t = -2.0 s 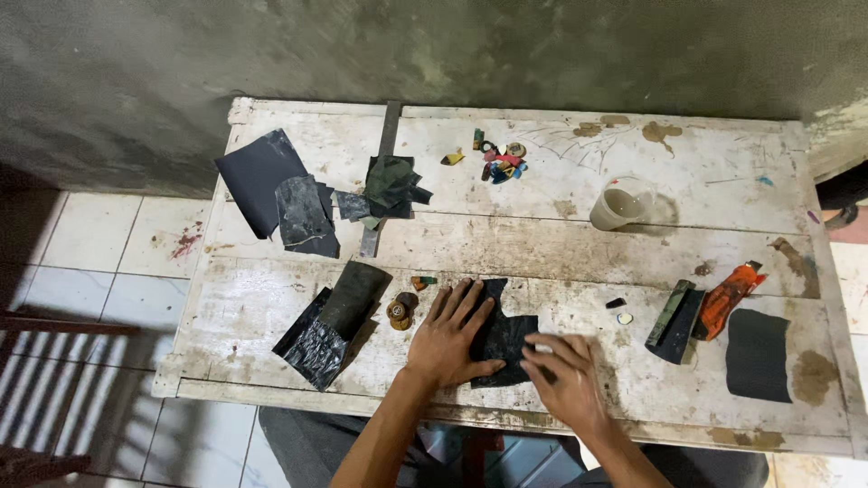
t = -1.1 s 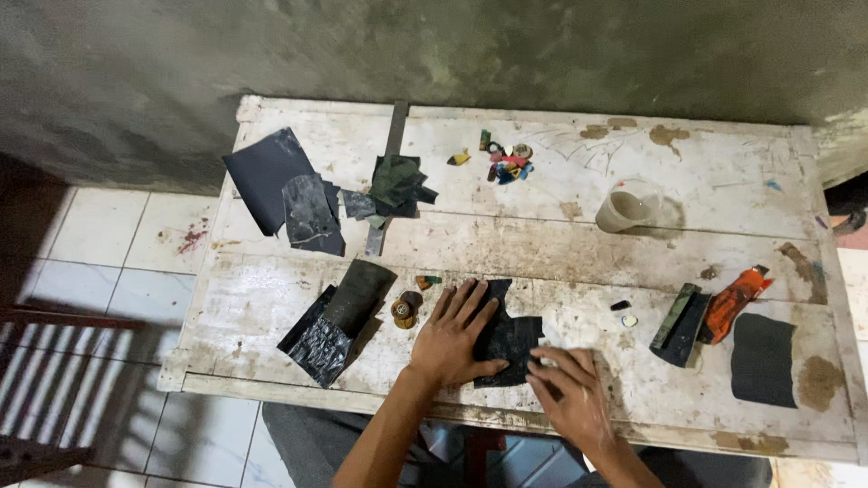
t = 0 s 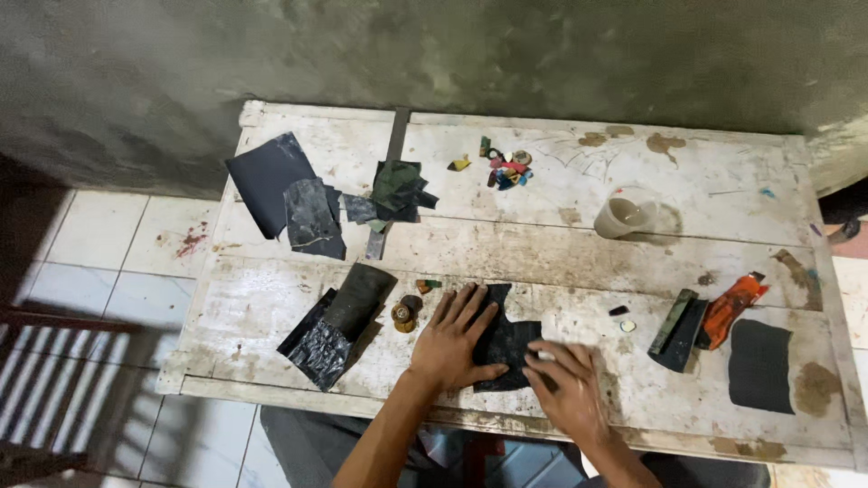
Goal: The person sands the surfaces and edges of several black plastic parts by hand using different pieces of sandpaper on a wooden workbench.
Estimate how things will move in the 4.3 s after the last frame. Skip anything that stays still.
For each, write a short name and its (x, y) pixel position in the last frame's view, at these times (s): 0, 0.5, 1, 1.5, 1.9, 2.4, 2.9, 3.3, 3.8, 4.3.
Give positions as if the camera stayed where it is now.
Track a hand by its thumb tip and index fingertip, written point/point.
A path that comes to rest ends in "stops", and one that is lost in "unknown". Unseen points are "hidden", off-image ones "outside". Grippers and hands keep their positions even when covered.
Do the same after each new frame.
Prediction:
small black plastic part: (532, 357) (528, 343) (528, 334) (528, 330) (531, 355) (532, 363) (534, 367) (533, 360) (531, 355) (530, 343)
right hand: (525, 371)/(525, 364) (522, 355)/(521, 347) (522, 346)/(525, 337) (522, 340)/(524, 335) (523, 371)/(526, 357) (522, 382)/(526, 369) (528, 384)/(529, 377) (526, 375)/(525, 368) (526, 370)/(527, 363) (523, 357)/(526, 344)

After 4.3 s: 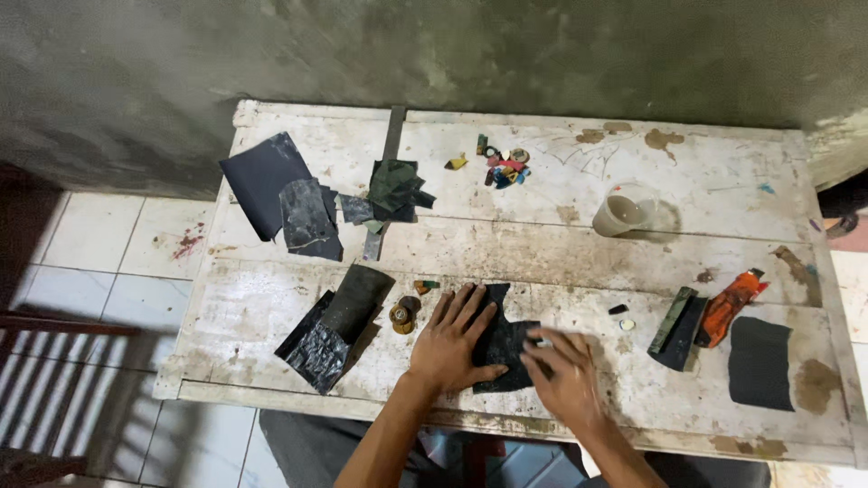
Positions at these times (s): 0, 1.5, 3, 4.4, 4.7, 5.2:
small black plastic part: (529, 344) (530, 344) (536, 373) (531, 337) (536, 369) (534, 357)
right hand: (522, 358)/(525, 346) (520, 357)/(525, 346) (530, 391)/(529, 379) (521, 349)/(526, 340) (532, 385)/(532, 376) (526, 374)/(529, 364)

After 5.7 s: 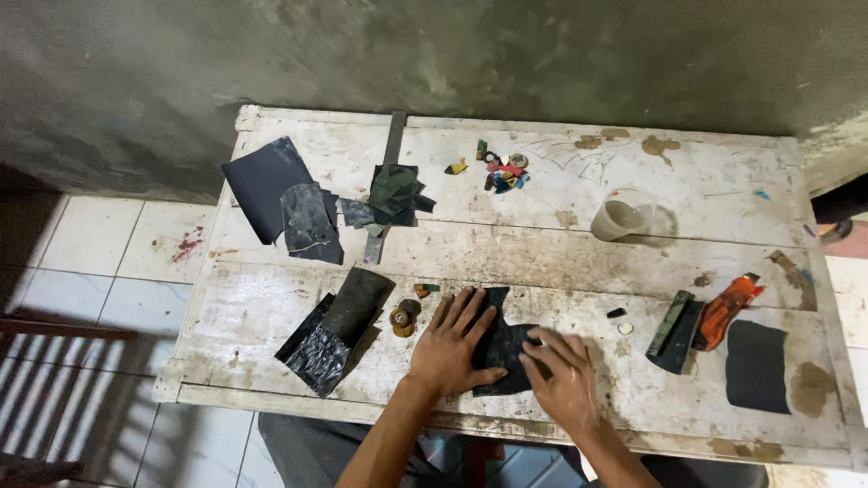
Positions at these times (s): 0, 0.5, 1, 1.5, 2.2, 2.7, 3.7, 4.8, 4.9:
small black plastic part: (529, 344) (527, 342) (527, 340) (525, 345) (541, 340) (600, 276) (646, 192) (527, 360) (525, 361)
right hand: (522, 355)/(525, 348) (521, 352)/(523, 345) (520, 352)/(523, 345) (520, 358)/(521, 350) (560, 340)/(542, 334) (598, 282)/(598, 282) (648, 186)/(643, 186) (525, 366)/(527, 356) (526, 367)/(526, 358)

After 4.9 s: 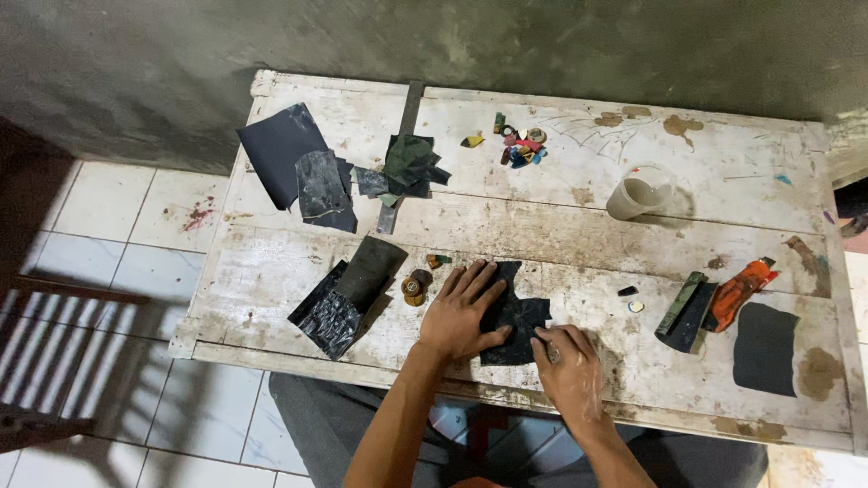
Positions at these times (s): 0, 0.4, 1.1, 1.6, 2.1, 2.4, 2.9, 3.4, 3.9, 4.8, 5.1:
small black plastic part: (536, 335) (538, 325) (538, 309) (536, 310) (539, 321) (538, 349) (539, 339) (538, 321) (534, 309) (540, 351) (536, 311)
right hand: (536, 341)/(537, 332) (537, 329)/(537, 341) (536, 312)/(539, 315) (535, 312)/(539, 318) (533, 322)/(542, 327) (536, 352)/(539, 358) (537, 343)/(539, 345) (536, 325)/(542, 327) (533, 313)/(534, 312) (537, 356)/(540, 361) (533, 316)/(536, 320)

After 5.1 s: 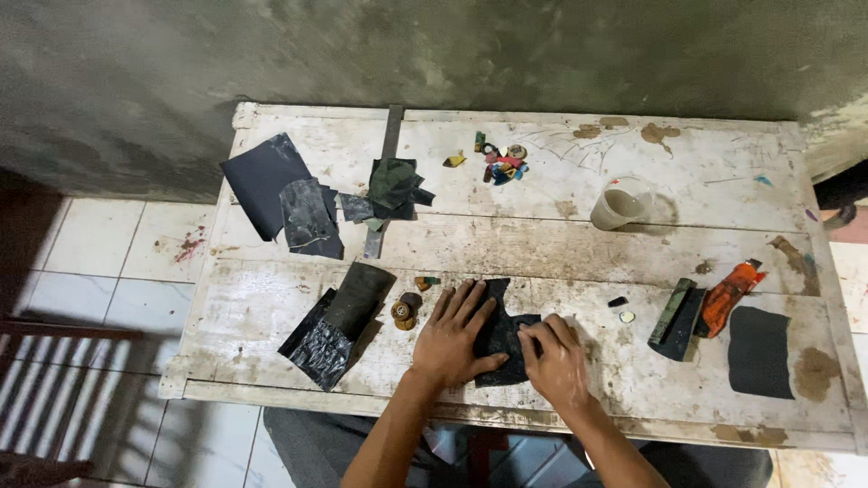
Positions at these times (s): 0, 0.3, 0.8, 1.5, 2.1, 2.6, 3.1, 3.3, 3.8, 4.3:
small black plastic part: (523, 328) (530, 371) (532, 369) (530, 370) (531, 368) (531, 369) (526, 345) (529, 367) (528, 366) (527, 344)
right hand: (521, 333)/(524, 337) (528, 376)/(532, 382) (532, 372)/(536, 379) (526, 374)/(532, 382) (529, 371)/(534, 379) (529, 374)/(532, 379) (524, 347)/(530, 354) (528, 370)/(533, 381) (524, 370)/(531, 377) (527, 348)/(526, 348)

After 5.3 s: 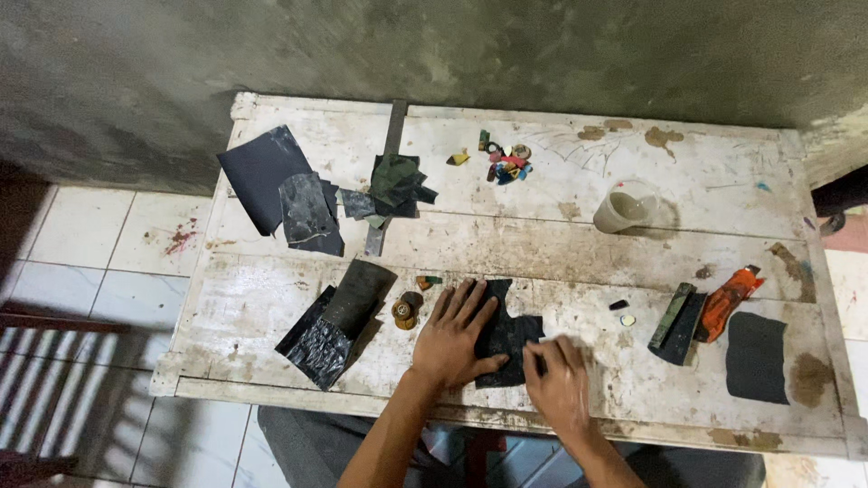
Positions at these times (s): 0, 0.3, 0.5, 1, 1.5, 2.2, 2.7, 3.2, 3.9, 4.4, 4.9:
small black plastic part: (528, 344) (532, 365) (530, 356) (536, 364) (536, 369) (529, 362) (530, 373) (530, 357) (533, 369) (528, 336) (525, 322)
left hand: (507, 360)/(495, 299) (508, 358)/(496, 298) (509, 358)/(496, 296) (507, 358)/(495, 296) (506, 357)/(495, 298) (506, 357)/(494, 297) (505, 357)/(494, 298) (506, 359)/(495, 299) (496, 434)/(487, 387) (474, 417)/(484, 389) (504, 427)/(489, 372)
right hand: (528, 350)/(531, 351) (530, 373)/(534, 372) (529, 359)/(533, 365) (533, 364)/(538, 370) (535, 374)/(537, 373) (528, 365)/(530, 372) (527, 381)/(532, 384) (531, 362)/(531, 365) (533, 375)/(534, 372) (529, 340)/(533, 342) (525, 326)/(527, 324)

